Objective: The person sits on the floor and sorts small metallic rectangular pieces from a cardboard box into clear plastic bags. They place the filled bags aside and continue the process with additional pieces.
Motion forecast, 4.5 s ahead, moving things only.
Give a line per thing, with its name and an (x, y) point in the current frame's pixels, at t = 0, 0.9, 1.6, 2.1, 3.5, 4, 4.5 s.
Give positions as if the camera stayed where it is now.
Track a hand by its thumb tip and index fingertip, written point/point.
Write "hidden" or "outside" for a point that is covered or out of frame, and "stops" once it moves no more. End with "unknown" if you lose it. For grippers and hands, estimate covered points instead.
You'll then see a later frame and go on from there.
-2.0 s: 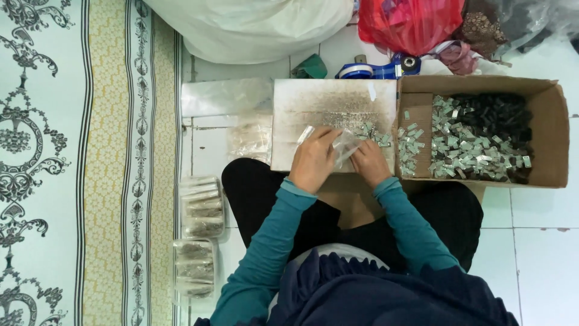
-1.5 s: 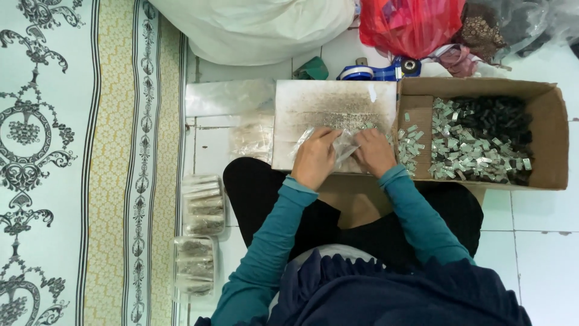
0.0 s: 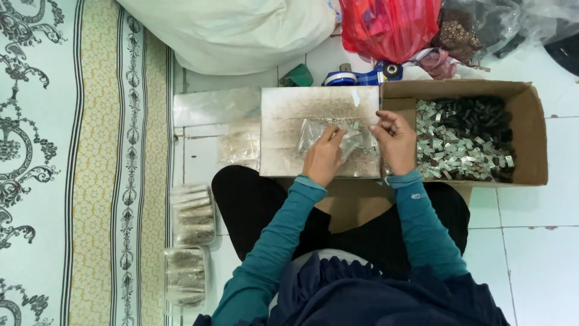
clear plastic bag with metal pieces: (331, 136) (335, 134) (309, 131) (315, 131) (321, 126) (299, 126) (311, 134)
left hand: (336, 147)/(345, 132) (326, 138)/(333, 118) (291, 134)/(298, 111) (335, 146)/(341, 128) (325, 140)/(332, 120) (282, 128)/(288, 104) (336, 145)/(343, 132)
right hand: (370, 127)/(378, 112) (359, 133)/(361, 129) (356, 132)/(360, 120) (372, 130)/(372, 123) (354, 127)/(352, 119) (352, 137)/(352, 132) (356, 135)/(352, 131)

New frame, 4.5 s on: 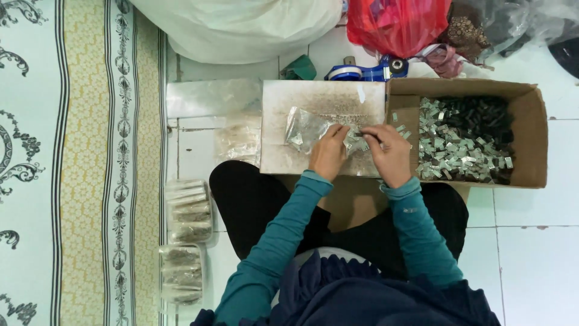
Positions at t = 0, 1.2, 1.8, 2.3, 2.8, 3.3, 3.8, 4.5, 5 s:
clear plastic bag with metal pieces: (316, 130) (313, 132) (315, 138) (332, 133) (315, 138) (322, 137) (321, 135) (330, 137) (323, 131)
left hand: (342, 143)/(349, 129) (339, 149)/(345, 130) (298, 139)/(308, 117) (345, 152)/(355, 133) (294, 136)/(304, 114) (336, 152)/(346, 133) (334, 154)/(343, 137) (313, 138)/(326, 115) (340, 149)/(349, 134)
right hand: (364, 135)/(360, 131) (358, 136)/(356, 131) (350, 138)/(351, 136) (379, 136)/(378, 133) (351, 141)/(349, 134) (358, 144)/(358, 136) (366, 138)/(367, 132) (350, 145)/(352, 138) (359, 142)/(360, 137)

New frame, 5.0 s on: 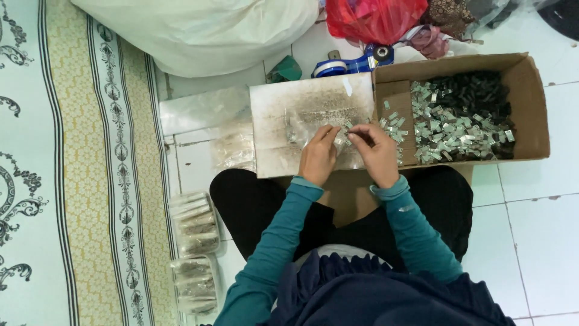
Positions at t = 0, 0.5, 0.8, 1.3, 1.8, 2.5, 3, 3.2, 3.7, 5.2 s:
clear plastic bag with metal pieces: (312, 129) (312, 130) (301, 127) (316, 129) (310, 128) (315, 127) (296, 123) (313, 124) (311, 128) (318, 132)
left hand: (332, 144)/(339, 127) (299, 137)/(303, 111) (279, 131)/(287, 105) (331, 141)/(339, 123) (294, 130)/(301, 104) (331, 140)/(338, 119) (275, 130)/(281, 101) (300, 129)/(308, 102) (331, 136)/(337, 115) (313, 139)/(318, 116)
right hand: (348, 134)/(349, 129) (338, 144)/(338, 135) (340, 146)/(338, 142) (363, 134)/(364, 128) (342, 145)/(346, 136) (350, 135)/(345, 129) (348, 132)/(354, 124) (349, 134)/(352, 127) (348, 129)/(349, 123) (357, 140)/(357, 135)

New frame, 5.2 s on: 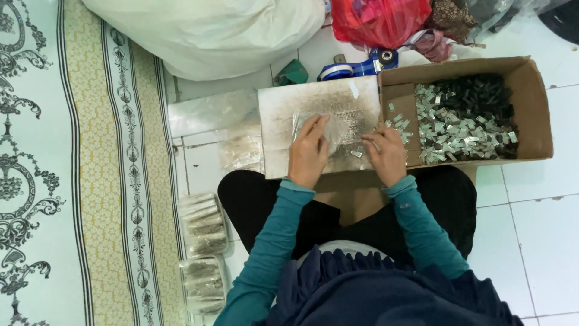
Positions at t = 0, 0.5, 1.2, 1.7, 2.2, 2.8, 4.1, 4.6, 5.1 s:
clear plastic bag with metal pieces: (327, 131) (332, 130) (325, 127) (321, 125) (333, 132) (328, 132) (315, 131) (318, 131) (323, 129)
left hand: (322, 138)/(327, 116) (327, 136)/(335, 114) (315, 130)/(321, 106) (305, 128)/(310, 103) (317, 132)/(324, 108) (337, 149)/(345, 128) (336, 143)/(345, 123) (309, 135)/(315, 112) (327, 137)/(337, 114)
right hand: (364, 140)/(364, 135) (359, 143)/(361, 140) (396, 138)/(401, 124) (351, 163)/(364, 140) (359, 146)/(369, 131) (369, 138)/(371, 135) (370, 134)/(370, 130) (362, 141)/(360, 135) (359, 153)/(360, 149)

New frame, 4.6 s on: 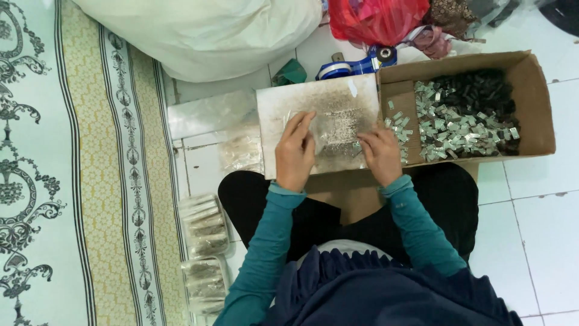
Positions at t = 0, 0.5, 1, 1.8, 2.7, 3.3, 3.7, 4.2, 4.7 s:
clear plastic bag with metal pieces: (316, 130) (322, 128) (321, 130) (332, 132) (333, 134) (320, 131) (320, 132) (326, 124) (334, 129)
left hand: (308, 135)/(313, 111) (326, 137)/(334, 113) (338, 147)/(343, 125) (335, 147)/(342, 124) (330, 142)/(338, 118) (334, 147)/(342, 126) (340, 146)/(347, 125) (309, 125)/(318, 100) (338, 142)/(346, 120)
right hand: (362, 140)/(359, 133) (359, 151)/(360, 147) (362, 136)/(363, 130) (356, 154)/(360, 144) (371, 127)/(371, 120) (362, 146)/(367, 144) (362, 133)/(363, 129) (375, 151)/(377, 148) (361, 132)/(364, 127)

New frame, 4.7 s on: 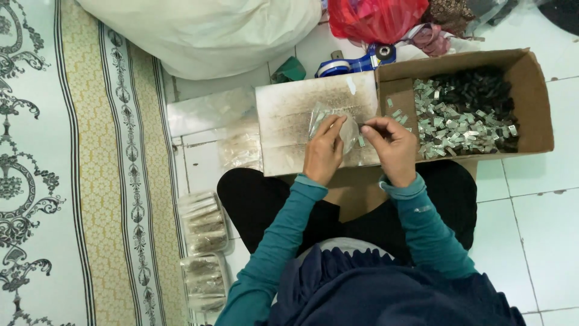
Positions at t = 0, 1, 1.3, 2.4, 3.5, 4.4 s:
clear plastic bag with metal pieces: (333, 125) (338, 119) (331, 113) (327, 79) (332, 84) (327, 139)
left hand: (337, 138)/(345, 116) (323, 118)/(329, 94) (317, 110)/(321, 86) (283, 126)/(280, 108) (326, 114)/(321, 99) (321, 140)/(328, 134)
right hand: (360, 128)/(363, 122) (354, 108)/(356, 99) (343, 102)/(341, 89) (330, 78)/(326, 76) (331, 79)/(329, 72) (337, 152)/(333, 146)

